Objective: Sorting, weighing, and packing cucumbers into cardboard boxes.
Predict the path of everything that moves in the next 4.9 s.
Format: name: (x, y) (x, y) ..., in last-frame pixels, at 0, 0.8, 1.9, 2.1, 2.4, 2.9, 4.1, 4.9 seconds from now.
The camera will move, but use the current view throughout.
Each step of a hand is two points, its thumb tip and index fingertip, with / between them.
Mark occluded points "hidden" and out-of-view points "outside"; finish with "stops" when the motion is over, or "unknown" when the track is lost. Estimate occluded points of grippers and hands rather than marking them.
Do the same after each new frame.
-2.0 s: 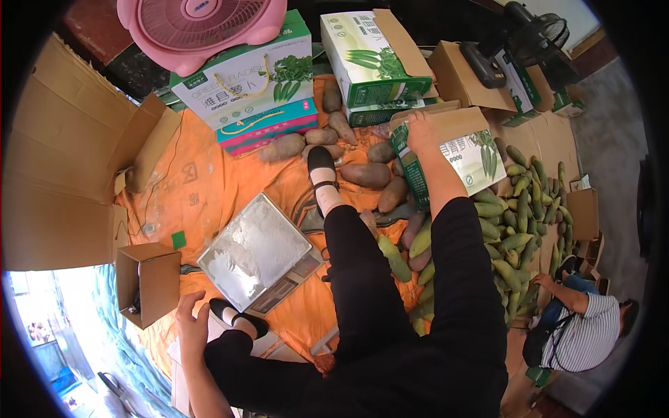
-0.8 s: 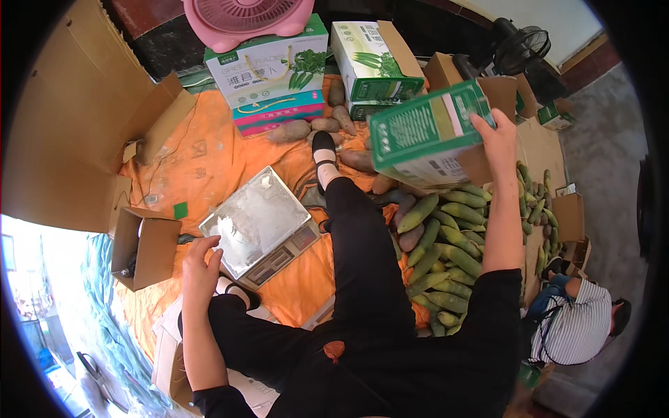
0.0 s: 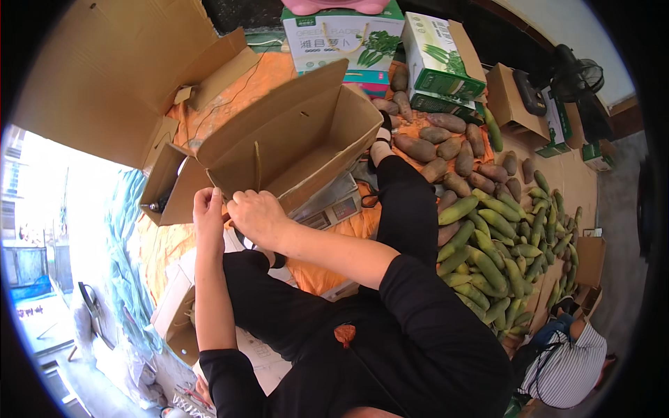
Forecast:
green and white cardboard box: (287, 146) (292, 169) (284, 171) (284, 172) stops
green cucumber: hidden hidden (417, 219) (416, 217) (423, 219) (434, 135) (326, 177) (326, 177)
left hand: (216, 189)/(218, 193) (227, 215)/(218, 193) (225, 226)/(212, 197) (225, 226)/(214, 198) (223, 225)/(215, 196) (219, 224)/(214, 196) (218, 231)/(212, 195) (218, 229)/(211, 199)
right hand: (238, 219)/(239, 211) (317, 202)/(314, 202) (412, 235)/(429, 220) (411, 234)/(426, 222) (415, 232)/(428, 220) (427, 159)/(437, 122) (382, 133)/(379, 117) (446, 219)/(444, 216)

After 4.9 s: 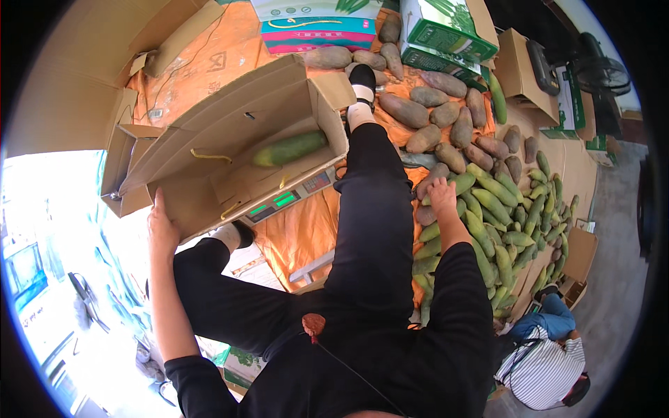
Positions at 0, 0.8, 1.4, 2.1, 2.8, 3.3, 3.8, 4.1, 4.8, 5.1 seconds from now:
green cucumber: (458, 185) (466, 145) (215, 168) (238, 180) (255, 189) stops
green cucumber: hidden hidden hidden hidden hidden (444, 228) (468, 166) (383, 103) (239, 166) (239, 166)
right hand: (436, 195)/(433, 191) (482, 154)/(493, 140) (215, 167)/(221, 132) (206, 200)/(202, 184) (444, 238)/(460, 221) (436, 238)/(444, 227) (485, 187)/(505, 168) (380, 161)/(417, 88) (211, 175)/(196, 161) (339, 106)/(331, 83)

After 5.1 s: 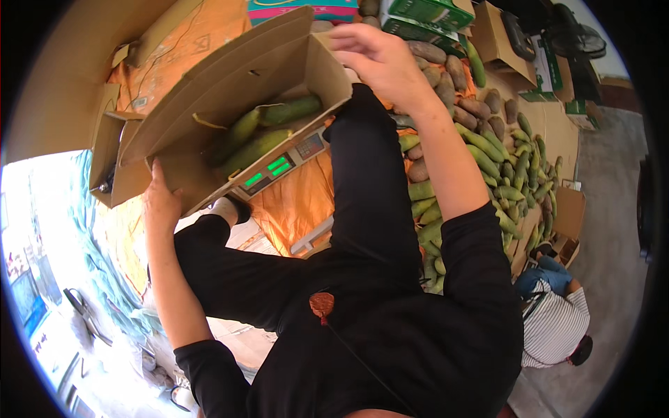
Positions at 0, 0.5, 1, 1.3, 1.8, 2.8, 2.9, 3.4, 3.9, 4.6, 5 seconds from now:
green cucumber: (410, 142) (410, 142) (408, 141) (408, 140) (425, 101) (281, 126) stops
green cucumber: hidden hidden hidden hidden hidden hidden (424, 189) (424, 189) (429, 191) (434, 149) (385, 65)
right hand: (342, 54)/(333, 36) (395, 158)/(396, 156) (390, 147)/(392, 153) (388, 147)/(394, 150) (414, 116)/(428, 96) (321, 94)/(314, 68) (379, 87)/(374, 70) (441, 185)/(451, 179) (435, 203)/(442, 183) (452, 165)/(455, 140) (421, 98)/(431, 56)

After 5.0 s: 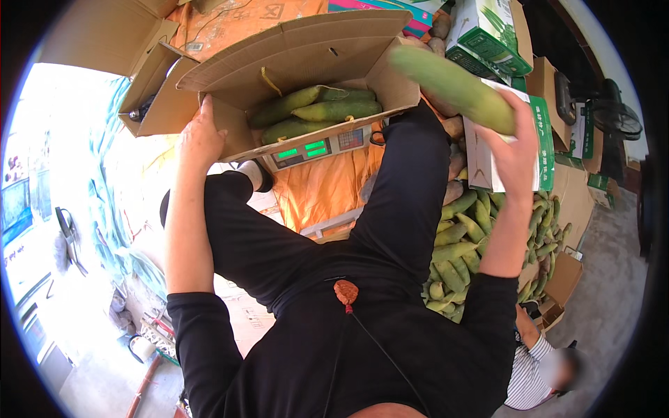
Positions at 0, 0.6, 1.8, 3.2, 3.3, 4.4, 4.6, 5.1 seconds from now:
green and white cardboard box: (303, 90) (302, 95) (298, 86) (297, 92) (297, 92) (294, 84) (286, 85) (293, 86)
green cucumber: (455, 87) (284, 125) stops
green cucumber: hidden hidden hidden (456, 75) (437, 70) (341, 81) stops
left hand: (222, 133)/(206, 97) (221, 132)/(208, 97) (210, 128)/(202, 92) (217, 132)/(202, 96) (218, 132)/(203, 96) (211, 125)/(199, 91) (204, 128)/(191, 94) unknown
right hand: (480, 124)/(499, 92) (320, 95)/(317, 66) (421, 220)/(425, 212) (482, 94)/(507, 72) (462, 84)/(488, 59) (441, 212)/(444, 210) (445, 223)/(458, 223) (446, 233)/(457, 238)

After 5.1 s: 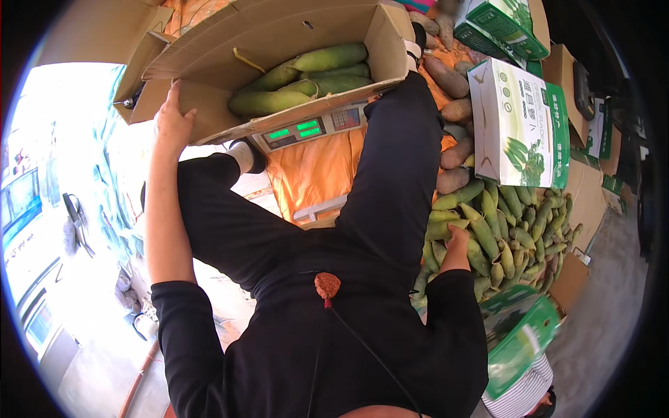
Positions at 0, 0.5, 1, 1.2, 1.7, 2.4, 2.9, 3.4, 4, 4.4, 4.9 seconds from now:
green and white cardboard box: (276, 73) (252, 74) (230, 84) (221, 88) (229, 94) (306, 72) (269, 86) (316, 57) (290, 48) (247, 59) (217, 81)
green cucumber: (444, 229) (444, 207) (512, 133) (431, 59) (265, 76) stops
green cucumber: hidden hidden hidden hidden hidden hidden hidden hidden (454, 178) (494, 47) (325, 78)
right hand: (451, 223)/(462, 229) (432, 217)/(447, 202) (512, 152)/(546, 141) (446, 79)/(489, 51) (444, 87)/(446, 73) (416, 208)/(417, 207) (431, 214)/(436, 216) (427, 210)/(424, 212) (441, 181)/(460, 174) (454, 60)/(495, 24) (348, 39)/(357, 17)

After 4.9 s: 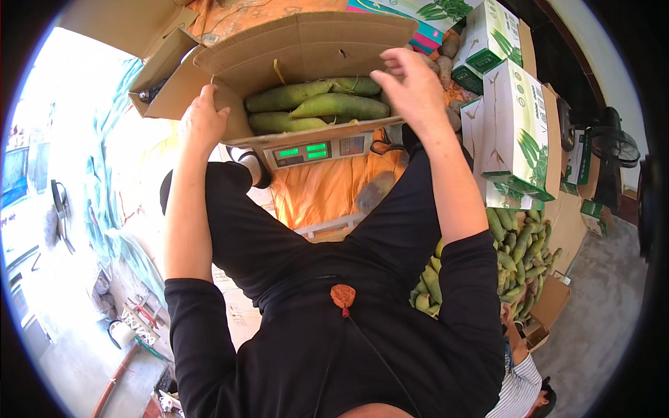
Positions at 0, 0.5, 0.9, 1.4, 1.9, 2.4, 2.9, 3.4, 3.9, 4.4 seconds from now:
green and white cardboard box: (308, 86) (316, 87) (313, 87) (311, 88) (305, 81) (188, 100) (162, 251) (219, 308) (219, 299) (219, 299)
left hand: (224, 109)/(213, 88) (216, 104)/(197, 93) (224, 102)/(200, 98) (228, 111)/(215, 126) (224, 107)/(213, 125) (147, 157)/(149, 165) (156, 302)/(156, 308) (188, 300)/(182, 299) (148, 262)/(145, 257) (119, 215)/(118, 207)
right hand: (379, 75)/(388, 58) (423, 77)/(427, 80) (413, 79)/(424, 89) (406, 86)/(417, 88) (405, 75)/(417, 84) (292, 42)/(312, 43) (189, 210)/(196, 203) (197, 265)/(200, 257) (220, 111)/(227, 112) (492, 102)/(489, 105)

